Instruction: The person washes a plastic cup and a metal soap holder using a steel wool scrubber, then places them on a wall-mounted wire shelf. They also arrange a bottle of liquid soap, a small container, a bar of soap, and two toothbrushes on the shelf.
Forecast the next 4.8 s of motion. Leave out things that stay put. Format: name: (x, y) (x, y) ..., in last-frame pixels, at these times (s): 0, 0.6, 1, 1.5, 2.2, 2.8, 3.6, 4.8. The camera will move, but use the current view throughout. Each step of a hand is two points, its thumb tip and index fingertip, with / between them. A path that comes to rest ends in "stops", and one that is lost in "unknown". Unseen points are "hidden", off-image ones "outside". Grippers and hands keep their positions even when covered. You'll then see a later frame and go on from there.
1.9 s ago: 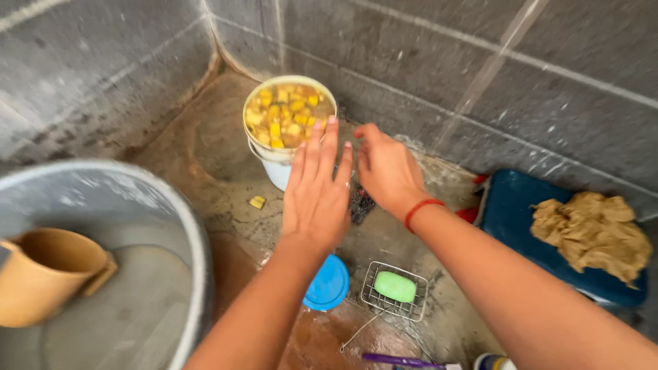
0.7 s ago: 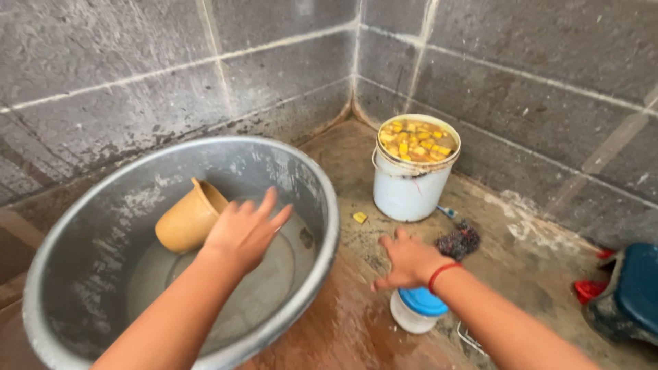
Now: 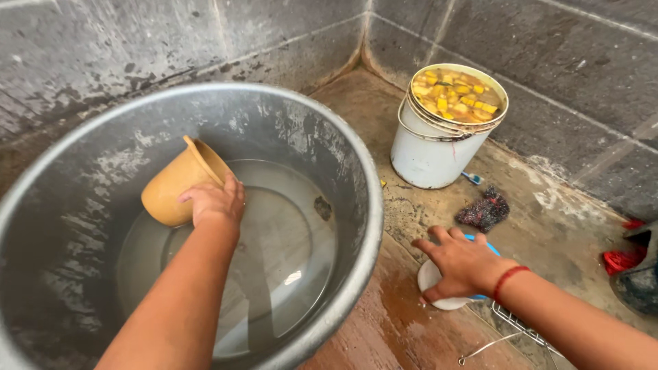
tan plastic mug: (185, 185) (196, 207) (262, 190) (398, 131) (471, 151) (469, 170) (417, 185) (426, 187)
small white container with blue lid: (452, 275) (447, 273) (443, 274) (441, 270) (436, 268) (457, 257) (457, 257) (455, 304)
steel wool scrubber: (483, 211) (483, 211) (483, 211) (483, 211) (483, 211) (483, 211) (489, 217) (455, 290)
left hand: (227, 219)/(237, 181) (242, 213)/(235, 199) (285, 175)/(254, 170) (400, 162)/(385, 127) (484, 211)/(478, 183) (474, 168)/(449, 155) (424, 222)/(404, 200) (474, 340)/(439, 261)
right hand: (429, 306)/(417, 243) (440, 296)/(421, 244) (450, 306)/(424, 237) (446, 293)/(424, 234) (436, 267)/(432, 242) (484, 229)/(469, 216) (467, 248)/(465, 222) (474, 330)/(446, 267)

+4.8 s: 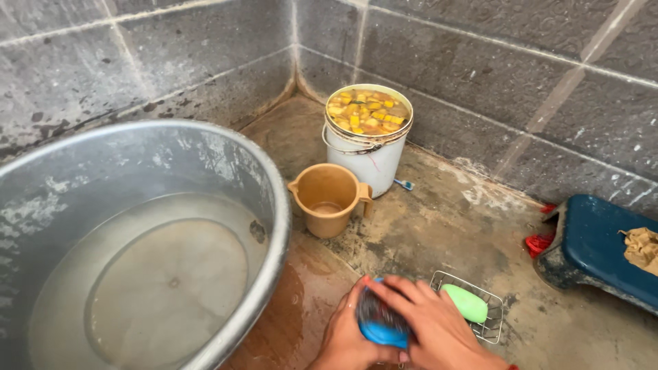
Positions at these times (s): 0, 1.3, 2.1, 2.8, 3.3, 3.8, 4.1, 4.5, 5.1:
small white container with blue lid: (382, 322) (386, 323) (395, 312) (391, 322) (374, 292) (352, 285) (347, 282) (342, 278) (347, 274)
steel wool scrubber: (378, 306) (371, 279) (409, 284) (396, 284) (433, 295) (392, 283) (377, 268) (378, 274) (375, 269)
left hand: (403, 358)/(368, 276) (385, 361)/(364, 293) (395, 357)/(383, 270) (395, 352)/(375, 269) (388, 288)/(332, 270) (364, 263)/(307, 264) (351, 242)/(299, 270) (341, 243)/(305, 288) (365, 251)/(311, 241)
right hand: (408, 345)/(371, 282) (399, 295)/(369, 262) (407, 302)/(394, 276) (407, 290)/(402, 268) (424, 278)/(422, 269) (374, 271)/(380, 261) (371, 268)/(378, 249) (363, 261)/(369, 245) (379, 253)/(376, 245)

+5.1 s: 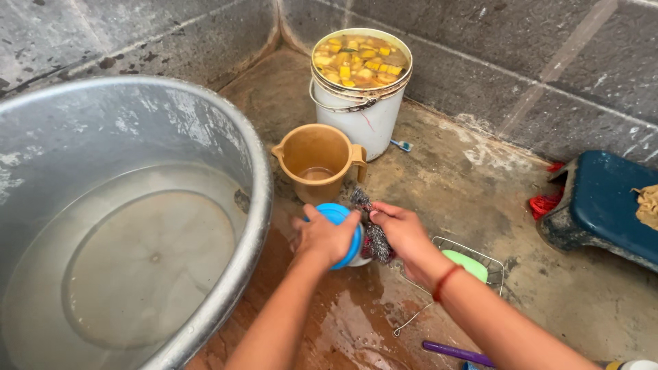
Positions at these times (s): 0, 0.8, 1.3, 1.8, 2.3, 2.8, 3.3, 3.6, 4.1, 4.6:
tan plastic mug: (317, 162) (317, 162) (317, 162) (317, 162) (317, 162) (320, 152) (306, 113) (256, 108) (239, 96) (305, 134)
small white container with blue lid: (342, 237) (333, 239) (328, 227) (318, 234) (360, 253) (351, 233) (343, 232) (340, 230) (354, 213) (326, 226)
steel wool scrubber: (372, 230) (365, 229) (359, 224) (354, 243) (396, 221) stops
left hand: (361, 212)/(303, 203) (356, 225)/(307, 205) (352, 229)/(296, 213) (344, 225)/(285, 225) (376, 224)/(338, 178) (338, 175)/(313, 168) (325, 148)/(318, 142) (308, 158)/(298, 141) (304, 148)/(299, 136) (342, 138)/(305, 138)
right hand: (375, 214)/(372, 206) (355, 220)/(350, 206) (355, 224)/(348, 210) (346, 236)/(345, 219) (372, 210)/(364, 190) (343, 261)/(347, 189) (336, 229)/(350, 200) (333, 215)/(346, 187) (321, 232)/(320, 214) (382, 98)/(375, 118)

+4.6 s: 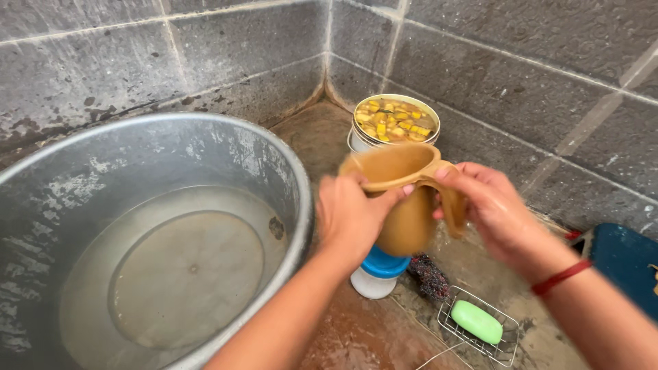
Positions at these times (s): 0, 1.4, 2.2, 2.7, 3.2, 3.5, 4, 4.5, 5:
tan plastic mug: (401, 195) (482, 172) (495, 197) (520, 184) (563, 220) (567, 206) (524, 145) (196, 152) (108, 299)
small white container with blue lid: (378, 270) (382, 259) (369, 237) (402, 239) (445, 219) (458, 222) (449, 222) stops
left hand: (408, 196)/(372, 189) (396, 285)/(386, 216) (356, 218)/(352, 235) (404, 223)/(357, 237) (466, 241)/(441, 193) (447, 242)/(455, 203) (445, 195)/(449, 105) (234, 148)/(189, 140) (157, 282)/(143, 265)
right hand: (448, 170)/(436, 183) (468, 199)/(459, 180) (486, 235)/(461, 215) (499, 221)/(488, 203) (538, 250)/(538, 232) (575, 225)/(581, 215) (577, 138)/(572, 129) (320, 151)/(314, 152) (257, 228)/(257, 224)

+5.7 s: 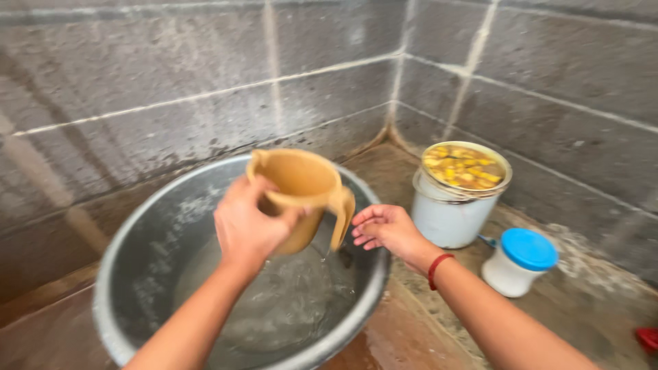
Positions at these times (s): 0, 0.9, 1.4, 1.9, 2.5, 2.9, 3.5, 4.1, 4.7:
tan plastic mug: (295, 197) outside outside (518, 213) (427, 216) (419, 210) (538, 203) (611, 288) (603, 305)
white bottle with red cap: hidden outside outside (449, 320) (422, 308) (412, 299) (419, 307) stops
left hand: (304, 205)/(274, 190) outside outside/(633, 267) (467, 240)/(456, 198) (413, 233)/(405, 224) (411, 238)/(401, 229) (531, 207)/(484, 182) (620, 286)/(579, 262) (548, 313)/(563, 292)
right hand: (360, 229)/(355, 225) outside outside (475, 338)/(447, 298) (418, 286)/(431, 276) (404, 279)/(413, 264) (459, 268)/(447, 241) outside/(643, 295) (631, 343)/outside

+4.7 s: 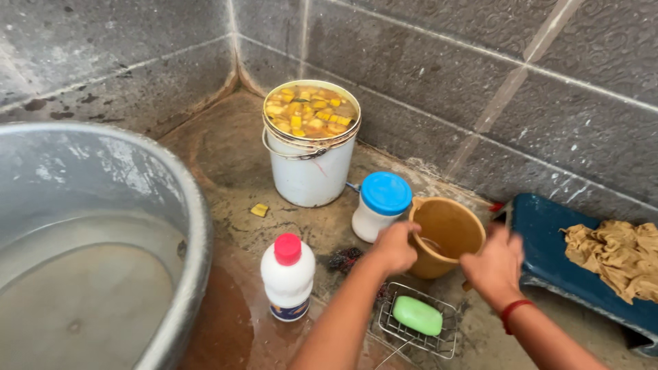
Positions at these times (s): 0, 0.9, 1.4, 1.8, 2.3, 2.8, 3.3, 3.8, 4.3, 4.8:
tan plastic mug: (442, 236) (414, 246) stops
steel wool scrubber: (350, 263) (311, 245) (283, 279) (293, 278) (288, 261) (292, 255) (295, 231) (300, 230) (320, 247) (327, 369)
white bottle with red cap: (288, 277) (284, 283) (282, 266) (281, 260) (289, 242) (280, 246) (309, 262) (311, 264) (315, 271) (336, 259)
left hand: (407, 251)/(419, 227) (276, 201)/(274, 209) (264, 204)/(257, 200) (261, 191)/(265, 191) (265, 189)/(266, 209) (305, 205)/(291, 215) (289, 198)/(272, 227) (291, 204)/(265, 217) (309, 205)/(297, 230) (333, 211)/(314, 204)
right hand: (472, 258)/(492, 227) (322, 250)/(316, 232) (300, 249)/(293, 241) (295, 267)/(302, 255) (289, 258)/(299, 251) (304, 240)/(307, 226) (305, 229)/(314, 209) (316, 219)/(310, 209) (333, 232)/(337, 213) (345, 300)/(339, 292)

